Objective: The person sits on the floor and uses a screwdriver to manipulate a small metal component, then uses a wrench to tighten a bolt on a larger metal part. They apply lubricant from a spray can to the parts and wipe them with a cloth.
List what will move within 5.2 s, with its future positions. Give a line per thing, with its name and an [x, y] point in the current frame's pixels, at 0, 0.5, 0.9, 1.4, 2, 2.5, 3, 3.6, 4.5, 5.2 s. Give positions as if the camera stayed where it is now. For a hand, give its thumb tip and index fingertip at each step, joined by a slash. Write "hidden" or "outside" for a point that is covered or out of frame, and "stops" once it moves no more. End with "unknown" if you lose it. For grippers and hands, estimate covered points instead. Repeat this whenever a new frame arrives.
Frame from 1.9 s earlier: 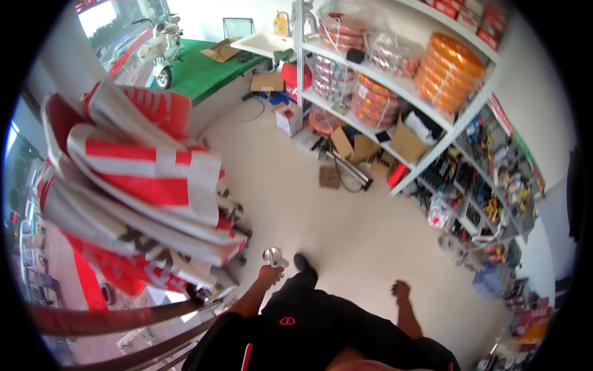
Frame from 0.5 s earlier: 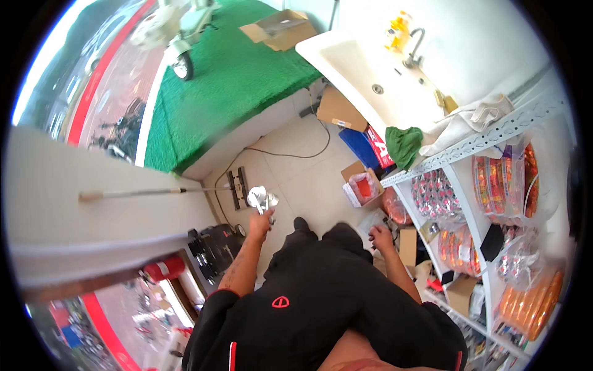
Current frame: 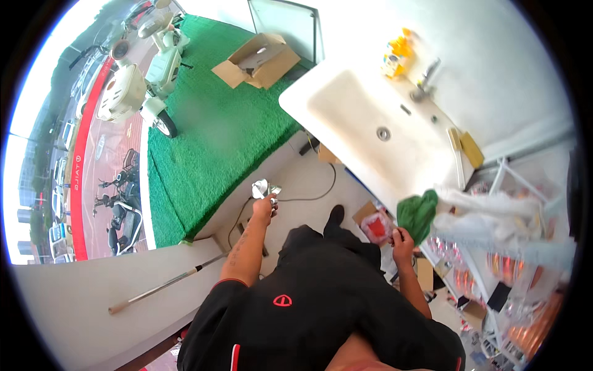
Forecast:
round rear-view mirror with silver stem: [259, 189] [258, 145] [262, 114] [257, 125] [236, 108] [346, 92] [378, 100] [379, 104] [375, 98] [382, 88]
round rear-view mirror with silver stem: [272, 191] [251, 105] [251, 82] [279, 102] stops
green cloth: [417, 214] [417, 214] [417, 214] [417, 214] [417, 214] [406, 206] [416, 187] [392, 85] [393, 83] [398, 70]
left hand: [273, 192]/[273, 197] [270, 147]/[270, 150] [272, 117]/[271, 123] [264, 127]/[265, 136] [245, 118]/[248, 122] [329, 103]/[334, 112] [357, 108]/[364, 119] [363, 107]/[363, 121] [361, 100]/[362, 113] [362, 93]/[364, 106]
right hand: [395, 228]/[393, 227] [399, 180]/[397, 182] [373, 164]/[373, 166] [366, 168]/[368, 173] [404, 193]/[406, 196] [413, 213]/[421, 217] [428, 198]/[425, 191] [392, 96]/[397, 93] [381, 91]/[385, 87] [395, 75]/[398, 71]

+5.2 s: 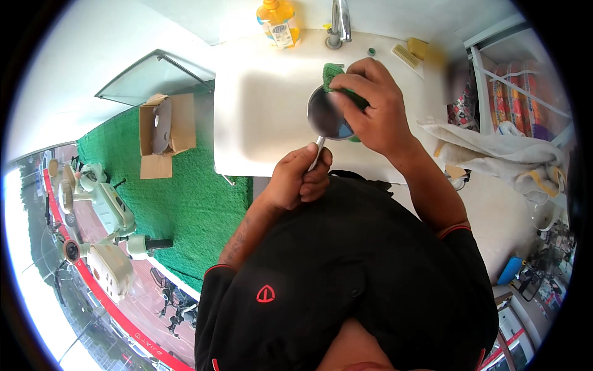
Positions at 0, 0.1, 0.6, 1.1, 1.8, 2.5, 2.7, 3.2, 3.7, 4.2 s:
round rear-view mirror with silver stem: [329, 114] [331, 116] [329, 123] [330, 118] [332, 118] [331, 111] [327, 109] [322, 106] [315, 112] [313, 115]
green cloth: [340, 85] [339, 84] [337, 98] [335, 94] [340, 89] [360, 106] [366, 108] [323, 116] [317, 125] [325, 138]
right hand: [339, 94]/[339, 87] [336, 95]/[336, 88] [324, 108]/[330, 96] [327, 109]/[337, 108] [333, 96]/[341, 98] [369, 77]/[355, 83] [385, 82]/[368, 91] [337, 119]/[322, 102] [315, 117]/[311, 109] [323, 110]/[321, 108]

